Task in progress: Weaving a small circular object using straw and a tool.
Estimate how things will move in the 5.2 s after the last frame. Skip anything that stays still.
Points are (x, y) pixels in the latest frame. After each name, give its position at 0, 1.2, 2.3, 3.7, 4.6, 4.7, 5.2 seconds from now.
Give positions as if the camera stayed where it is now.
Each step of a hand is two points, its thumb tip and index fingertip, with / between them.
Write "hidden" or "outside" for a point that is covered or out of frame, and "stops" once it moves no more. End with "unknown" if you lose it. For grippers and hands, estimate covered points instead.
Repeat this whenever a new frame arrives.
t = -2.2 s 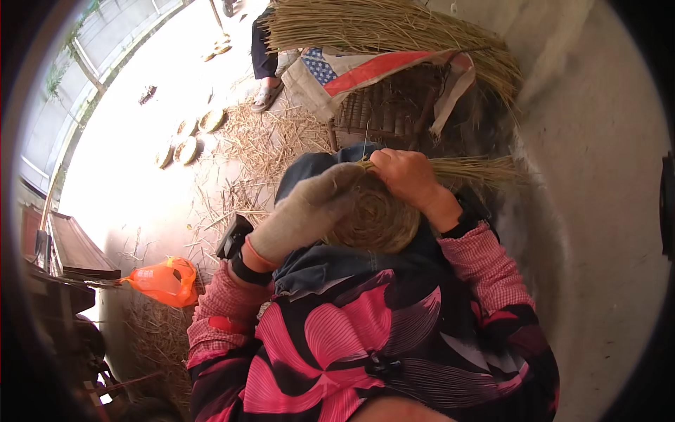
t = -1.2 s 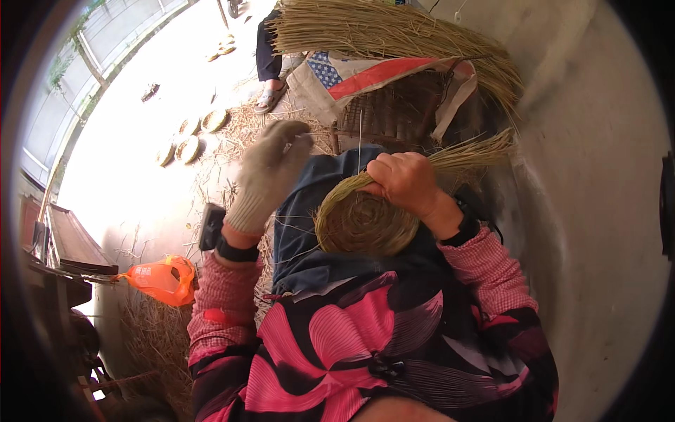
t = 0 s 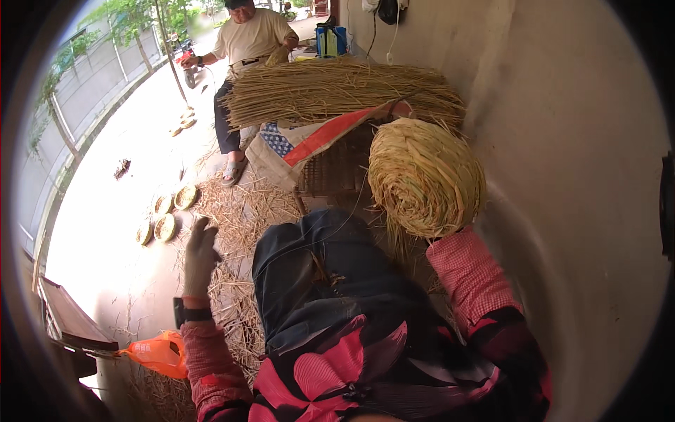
coiled straw basket with loose straw tail: (426, 177) (346, 265) (342, 263) (343, 266) (337, 272) (335, 273) (350, 266)
long metal needle with thread: hidden (239, 208) hidden hidden (328, 216) (325, 216) (337, 212)
left hand: (209, 237)/(208, 222) (250, 206)/(252, 220) (253, 243)/(258, 243) (314, 252)/(312, 248) (290, 233)/(297, 236) (303, 227)/(308, 227) (324, 277)/(334, 237)
right hand: (427, 149)/(397, 147) (337, 232)/(341, 227) (346, 229)/(355, 226) (337, 228)/(346, 226) (337, 236)/(345, 231) (335, 238)/(343, 232) (340, 230)/(345, 223)

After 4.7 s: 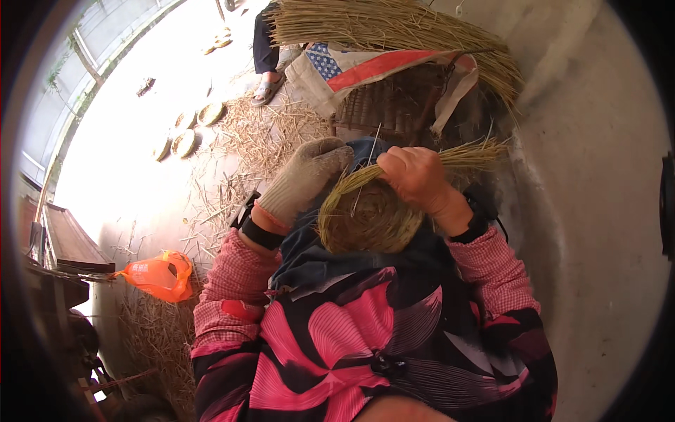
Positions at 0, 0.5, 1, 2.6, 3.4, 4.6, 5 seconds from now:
coiled straw basket with loose straw tail: (370, 213) (385, 209) (389, 211) (471, 150) (379, 206) (374, 206) (372, 208)
long metal needle with thread: (373, 148) (384, 147) (398, 144) hidden hidden hidden hidden
left hand: (347, 154)/(351, 156) (356, 215)/(377, 173) (362, 215)/(362, 208) (353, 144)/(359, 115) (311, 116)/(315, 126) (238, 165)/(242, 174) (337, 201)/(336, 189)
right hand: (379, 174)/(389, 169) (383, 167)/(391, 161) (375, 173)/(396, 165) (466, 105)/(429, 102) (377, 167)/(385, 160) (385, 167)/(396, 166) (378, 168)/(389, 166)

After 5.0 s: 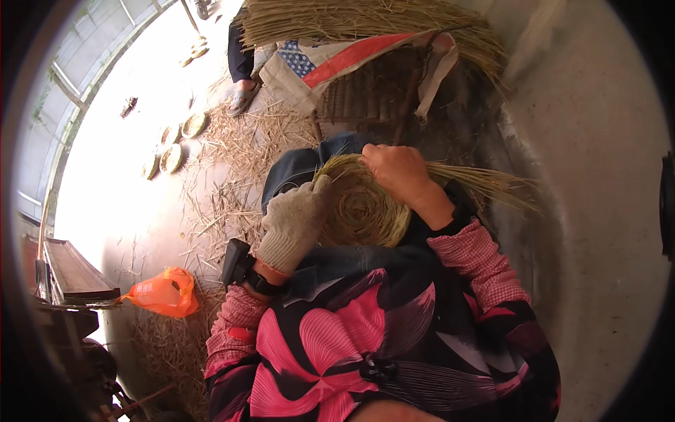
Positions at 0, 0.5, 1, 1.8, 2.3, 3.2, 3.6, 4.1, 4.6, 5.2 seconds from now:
coiled straw basket with loose straw tail: (360, 205) (360, 205) (356, 209) (355, 205) (351, 203) (353, 204) (342, 216) (341, 211) (486, 136) (439, 135)
left hand: (322, 202)/(319, 190) (331, 194)/(329, 180) (274, 156)/(278, 128) (296, 191)/(310, 171) (318, 155)/(319, 142) (293, 195)/(299, 167) (293, 156)/(299, 142) (284, 93)/(281, 95) (246, 155)/(241, 156) (216, 160)/(220, 148)
right hand: (361, 162)/(372, 159) (357, 163)/(369, 161) (366, 171)/(377, 161) (370, 166)/(380, 155) (355, 164)/(366, 157) (351, 166)/(368, 159) (339, 178)/(345, 170) (339, 169)/(343, 161) (435, 126)/(434, 100) (411, 131)/(397, 94)

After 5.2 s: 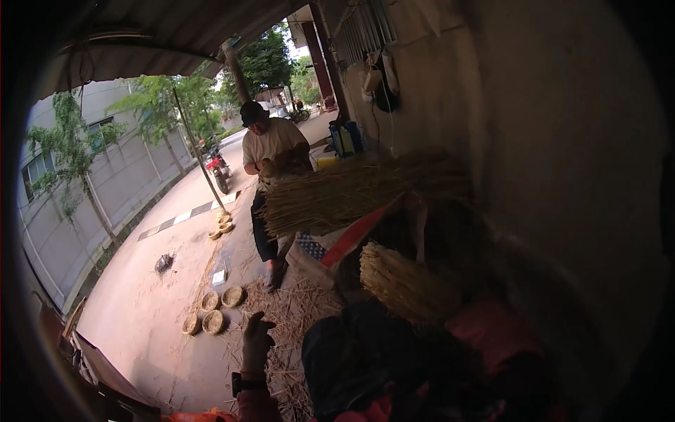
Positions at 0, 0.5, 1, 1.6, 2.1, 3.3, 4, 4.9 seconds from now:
coiled straw basket with loose straw tail: (407, 285) (382, 325) (378, 347) (382, 347) (387, 344) (377, 345) (388, 347) (375, 344)
long metal needle with thread: hidden hidden hidden (368, 328) (383, 328) hidden hidden (369, 297)
left hand: (263, 326)/(264, 318) (293, 308)/(299, 306) (317, 306)/(321, 307) (353, 334)/(347, 330) (364, 332)/(359, 324) (334, 346)/(335, 337) (362, 337)/(357, 328) (321, 322)/(332, 314)
right hand: (388, 289)/(372, 270) (378, 291)/(386, 287) (374, 317)/(371, 310) (373, 318)/(374, 313) (379, 316)/(382, 314) (371, 316)/(380, 313) (370, 315)/(380, 312) (375, 313)/(378, 308)

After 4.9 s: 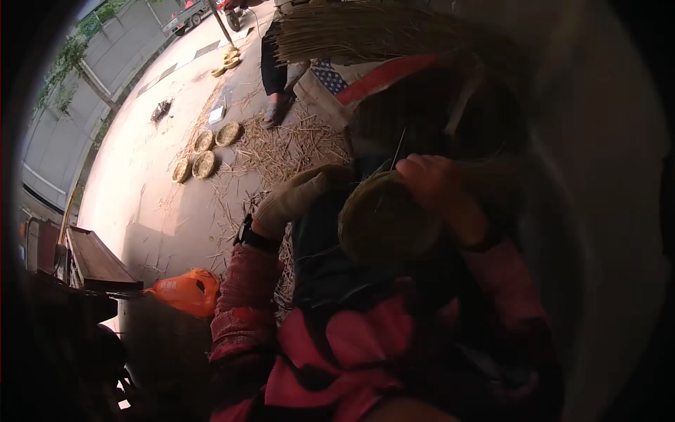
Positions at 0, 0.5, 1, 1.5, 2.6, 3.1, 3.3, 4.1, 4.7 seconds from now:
coiled straw basket with loose straw tail: (388, 218) (387, 218) (399, 218) (376, 232) (501, 124) (415, 188) (405, 208) (395, 222) (393, 213)
long metal needle with thread: (397, 153) (394, 153) (402, 150) (377, 150) hidden hidden hidden (370, 189) (354, 179)
left hand: (327, 172)/(341, 164) (355, 179)/(359, 170) (376, 229)/(379, 215) (368, 175)/(374, 161) (244, 166)/(246, 153) (282, 124)/(302, 132) (344, 181)/(335, 191) (368, 200)/(359, 192) (358, 190)/(354, 186)
right hand: (399, 176)/(405, 171) (390, 180)/(400, 174) (383, 182)/(403, 174) (366, 202)/(384, 188) (450, 140)/(441, 144) (421, 139)/(433, 143) (404, 165)/(418, 158) (392, 181)/(394, 171) (401, 166)/(407, 163)

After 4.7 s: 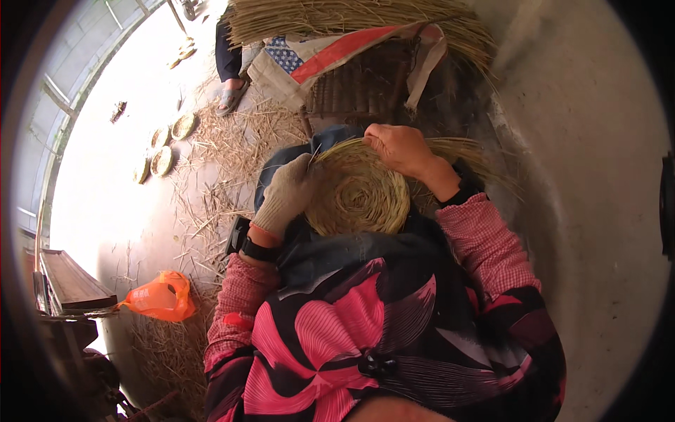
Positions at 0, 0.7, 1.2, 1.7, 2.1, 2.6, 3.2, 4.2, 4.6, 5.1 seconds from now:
coiled straw basket with loose straw tail: (358, 190) (357, 170) (358, 170) (360, 163) (357, 170) (360, 189) (358, 195) (353, 195) (353, 196) (362, 207)
long metal needle with thread: (313, 157) (307, 137) (312, 136) (315, 141) (319, 145) (323, 152) (314, 156) hidden hidden hidden
left hand: (319, 169)/(314, 165) (313, 149)/(317, 149) (314, 147)/(318, 148) (313, 141)/(315, 150) (314, 147)/(317, 150) (325, 164)/(321, 155) (311, 170)/(313, 165) (326, 179)/(317, 173) (329, 180)/(318, 175) (358, 166)/(359, 127)
right hand: (363, 140)/(369, 136) (395, 139)/(388, 136) (397, 138)/(388, 137) (413, 131)/(392, 133) (403, 141)/(394, 136) (366, 152)/(375, 132) (367, 153)/(381, 152) (353, 149)/(366, 150) (352, 150)/(366, 150) (346, 155)/(356, 151)

